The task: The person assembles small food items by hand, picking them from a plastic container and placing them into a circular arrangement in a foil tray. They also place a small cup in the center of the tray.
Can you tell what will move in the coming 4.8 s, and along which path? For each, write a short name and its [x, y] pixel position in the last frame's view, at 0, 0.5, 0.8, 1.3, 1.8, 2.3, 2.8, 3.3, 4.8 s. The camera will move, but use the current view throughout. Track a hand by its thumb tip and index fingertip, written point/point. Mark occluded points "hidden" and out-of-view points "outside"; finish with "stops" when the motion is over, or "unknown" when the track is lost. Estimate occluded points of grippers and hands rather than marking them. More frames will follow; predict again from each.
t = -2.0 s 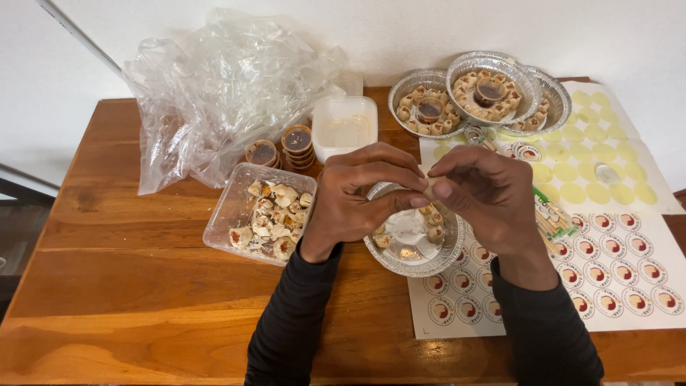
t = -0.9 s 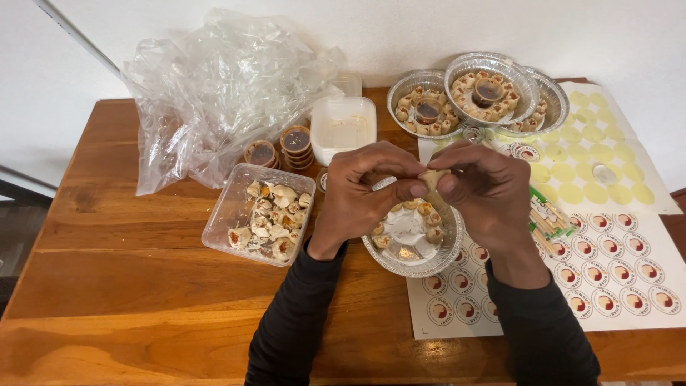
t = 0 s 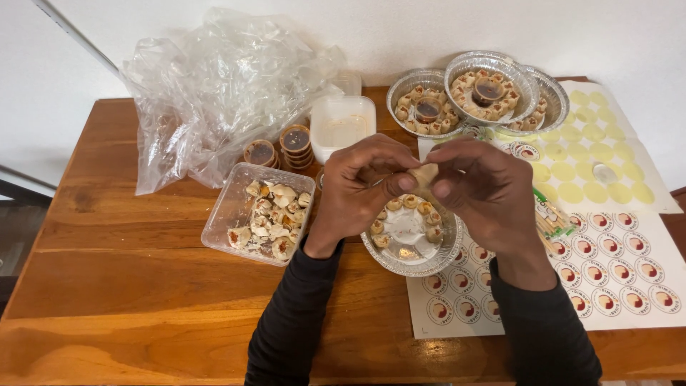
left hand: [417, 178]/[417, 162] [422, 194]/[420, 172] [414, 182]/[415, 170] [413, 172]/[420, 171] [421, 188]/[423, 166] [424, 190]/[422, 152] [425, 187]/[424, 150] [420, 178]/[417, 153] [418, 184]/[423, 174]
right hand: [437, 181]/[432, 157] [425, 190]/[428, 175] [425, 189]/[429, 171] [429, 189]/[434, 170] [433, 183]/[433, 171] [434, 173]/[429, 154] [432, 179]/[437, 159] [421, 177]/[433, 161] [427, 194]/[435, 176]

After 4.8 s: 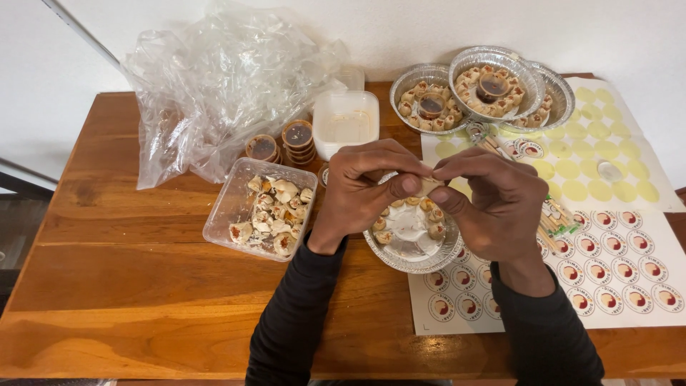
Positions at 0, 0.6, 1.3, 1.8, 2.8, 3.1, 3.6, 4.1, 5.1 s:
left hand: [423, 181]/[428, 171] [430, 197]/[428, 161] [423, 189]/[425, 168] [417, 179]/[422, 171] [414, 179]/[424, 172] [412, 176]/[422, 171] [415, 181]/[423, 171] [411, 179]/[423, 176] [410, 171]/[420, 159]

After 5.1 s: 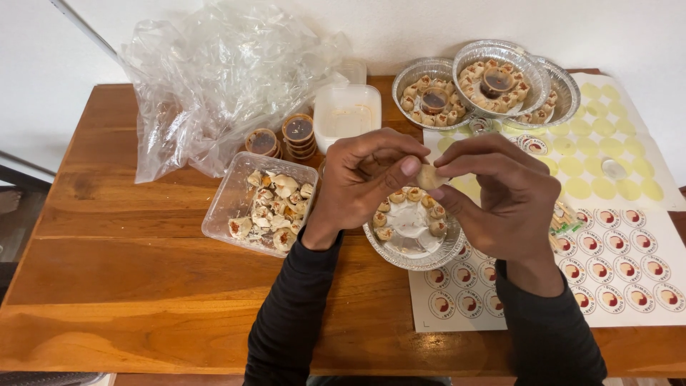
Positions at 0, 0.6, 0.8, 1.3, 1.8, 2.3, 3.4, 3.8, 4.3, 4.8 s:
small pale dumpling: [431, 177] [431, 168] [428, 161] [433, 168] [435, 165] [425, 164] [423, 165] [407, 165] [401, 185] [400, 188]
left hand: [415, 164]/[426, 151] [426, 177]/[431, 155] [419, 173]/[422, 154] [427, 181]/[432, 161] [428, 178]/[430, 161] [426, 177]/[428, 156] [430, 182]/[434, 151] [415, 171]/[413, 148] [395, 186]/[399, 171] [398, 194]/[395, 176]
right hand: [429, 189]/[442, 169] [430, 175]/[444, 167] [455, 158]/[458, 139] [445, 167]/[443, 156] [443, 166]/[451, 153] [435, 170]/[442, 158] [434, 172]/[440, 161] [414, 167]/[414, 155] [410, 192]/[409, 179] [401, 195]/[400, 182]

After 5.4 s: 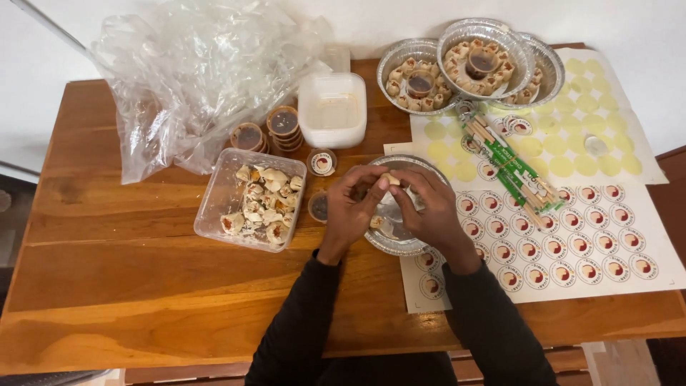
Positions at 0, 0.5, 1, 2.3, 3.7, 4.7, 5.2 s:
small pale dumpling: [390, 179] [394, 181] [394, 186] [385, 240] stops
small cup of dark sauce: [319, 207] [319, 207] [319, 207] [319, 207] [319, 207] [330, 199] [397, 205]
left hand: [387, 180]/[387, 166] [393, 188]/[390, 173] [392, 193]/[389, 177] [328, 178]/[323, 174] [257, 225]/[252, 192] [329, 212]/[324, 191] [403, 226]/[392, 194]
right hand: [391, 186]/[391, 171] [397, 184]/[397, 173] [398, 189]/[397, 181] [390, 241]/[391, 240] [427, 191]/[421, 182] [413, 199]/[407, 187] [395, 198]/[386, 178]

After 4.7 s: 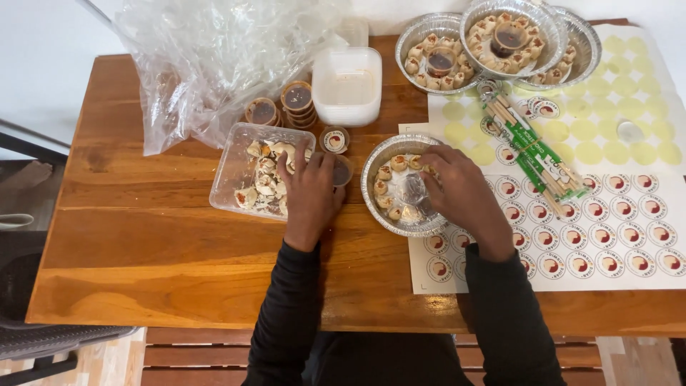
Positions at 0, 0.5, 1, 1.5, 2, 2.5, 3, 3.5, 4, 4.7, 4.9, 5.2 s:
small cup of dark sauce: [339, 172] [404, 176] [388, 182] [387, 192] [390, 192] [391, 186] [386, 185] [388, 184] [387, 189] [401, 178] [412, 178] [406, 191]
left hand: [338, 186]/[333, 164] [409, 199]/[399, 165] [382, 173]/[384, 186] [391, 187]/[384, 206] [393, 189]/[389, 205] [394, 185]/[389, 198] [388, 187]/[385, 195] [396, 189]/[395, 197] [395, 192]/[394, 196] [403, 188]/[389, 192] [386, 177]/[376, 178] [389, 180]/[379, 183]
right hand: [422, 173]/[417, 161] [402, 170]/[395, 151] [392, 183]/[380, 160] [402, 189]/[389, 165] [399, 190]/[391, 160] [404, 188]/[399, 154] [395, 185]/[393, 143] [404, 181]/[405, 155] [402, 185]/[401, 154] [413, 174]/[410, 153] [419, 167]/[419, 161] [406, 180]/[411, 180]

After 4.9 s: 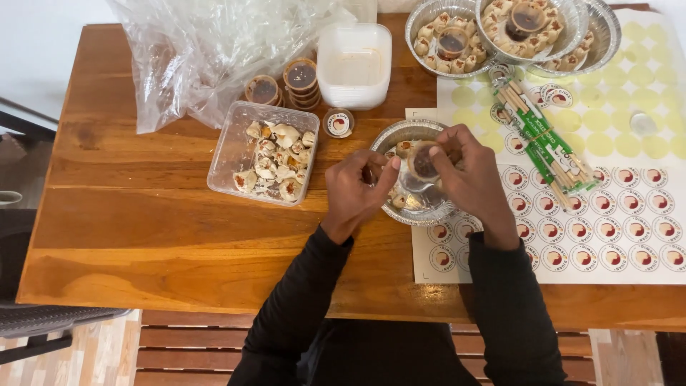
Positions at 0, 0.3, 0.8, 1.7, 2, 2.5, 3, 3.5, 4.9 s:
small cup of dark sauce: [426, 163] [416, 177] [416, 174] [413, 175] [412, 175] [412, 175] hidden hidden hidden
small pale dumpling with red filling: [254, 130] [254, 130] [254, 130] hidden hidden hidden [404, 173] [416, 168] [399, 175]
left hand: [395, 161]/[384, 162] [398, 165]/[387, 167] [393, 158]/[390, 173] [250, 139]/[253, 125] [251, 127]/[254, 124] [247, 128]/[248, 128] [397, 179]/[395, 162] [406, 174]/[402, 160] [404, 179]/[394, 155]
right hand: [429, 152]/[429, 146] [413, 166]/[419, 165] [420, 155]/[420, 153] [415, 170]/[418, 163] [409, 181]/[415, 180] [410, 181]/[414, 182] [413, 182]/[401, 146] [403, 177]/[406, 151] [405, 178]/[398, 158]

